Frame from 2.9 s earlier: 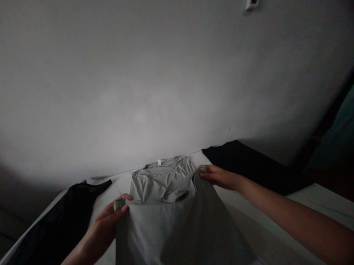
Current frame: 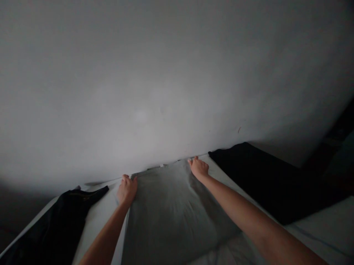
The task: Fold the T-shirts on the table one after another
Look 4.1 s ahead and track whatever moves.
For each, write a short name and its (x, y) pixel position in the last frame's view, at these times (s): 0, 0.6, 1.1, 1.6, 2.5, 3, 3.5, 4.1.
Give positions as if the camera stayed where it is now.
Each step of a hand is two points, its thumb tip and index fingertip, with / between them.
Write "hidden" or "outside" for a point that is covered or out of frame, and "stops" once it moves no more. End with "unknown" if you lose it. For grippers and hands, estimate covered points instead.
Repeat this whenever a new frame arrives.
grey-green T-shirt: (171, 210) (173, 210) (171, 209) (170, 204) hidden (275, 184) (259, 185) (268, 188)
left hand: (135, 176)/(130, 177) (133, 188)/(131, 192) unknown
right hand: (190, 160)/(195, 160) (200, 170)/(201, 172) (187, 163)/(193, 162) (186, 156)/(187, 155) unknown

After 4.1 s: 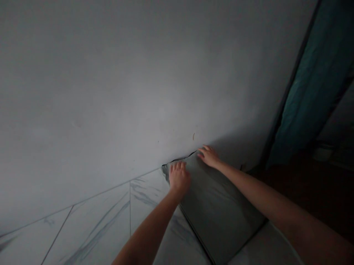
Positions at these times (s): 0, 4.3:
right hand: (199, 155)/(198, 151) outside

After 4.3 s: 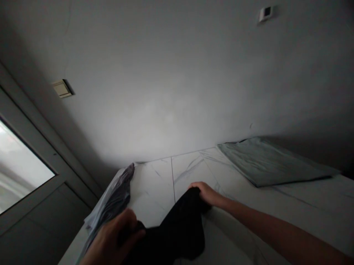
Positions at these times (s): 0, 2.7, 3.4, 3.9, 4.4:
black T-shirt with collar trim: (171, 234) (197, 228) (184, 173) (175, 107) (188, 177)
left hand: (141, 229)/(134, 230) (115, 208)/(127, 191) outside unknown

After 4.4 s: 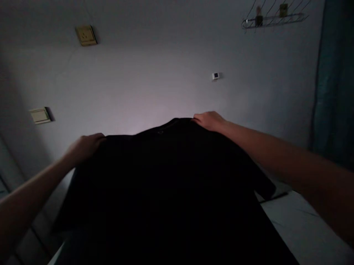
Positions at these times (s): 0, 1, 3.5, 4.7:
black T-shirt with collar trim: (166, 206) (174, 210) (183, 254) (177, 231)
left hand: (102, 137)/(102, 140) (150, 192)/(155, 188) outside (211, 200)/(206, 189)
right hand: (191, 121)/(194, 123) (185, 173)/(182, 175) (231, 201)/(233, 206) (224, 183)/(225, 181)

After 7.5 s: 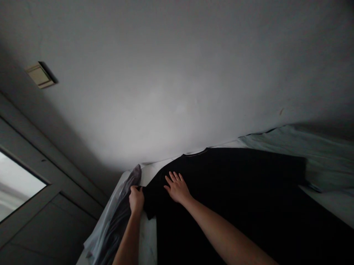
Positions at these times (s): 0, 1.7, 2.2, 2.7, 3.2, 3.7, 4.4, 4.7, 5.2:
black T-shirt with collar trim: (227, 210) (243, 230) (246, 231) (244, 219) (227, 197) (229, 198) (247, 205) (241, 200) (241, 214)
right hand: (164, 186)/(165, 177) (192, 159)/(187, 161) (202, 159)/(198, 161) (200, 162)/(202, 166) (207, 169)/(204, 163) (218, 169)/(214, 162) (223, 236)/(212, 211) (212, 213)/(205, 202) (207, 184)/(197, 183)

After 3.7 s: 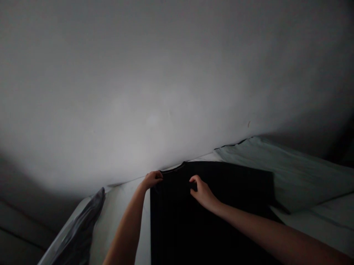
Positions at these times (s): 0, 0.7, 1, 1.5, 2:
black T-shirt with collar trim: (207, 225) (224, 235) (218, 229) (219, 252) (219, 252)
left hand: (162, 180)/(163, 179) (153, 178)/(154, 178) (151, 179)/(153, 179) (161, 198)/(159, 189) (162, 199)/(160, 187)
right hand: (193, 190)/(190, 183) outside/(183, 257) (182, 263)/(175, 243) (181, 214)/(169, 213) (174, 222)/(170, 211)

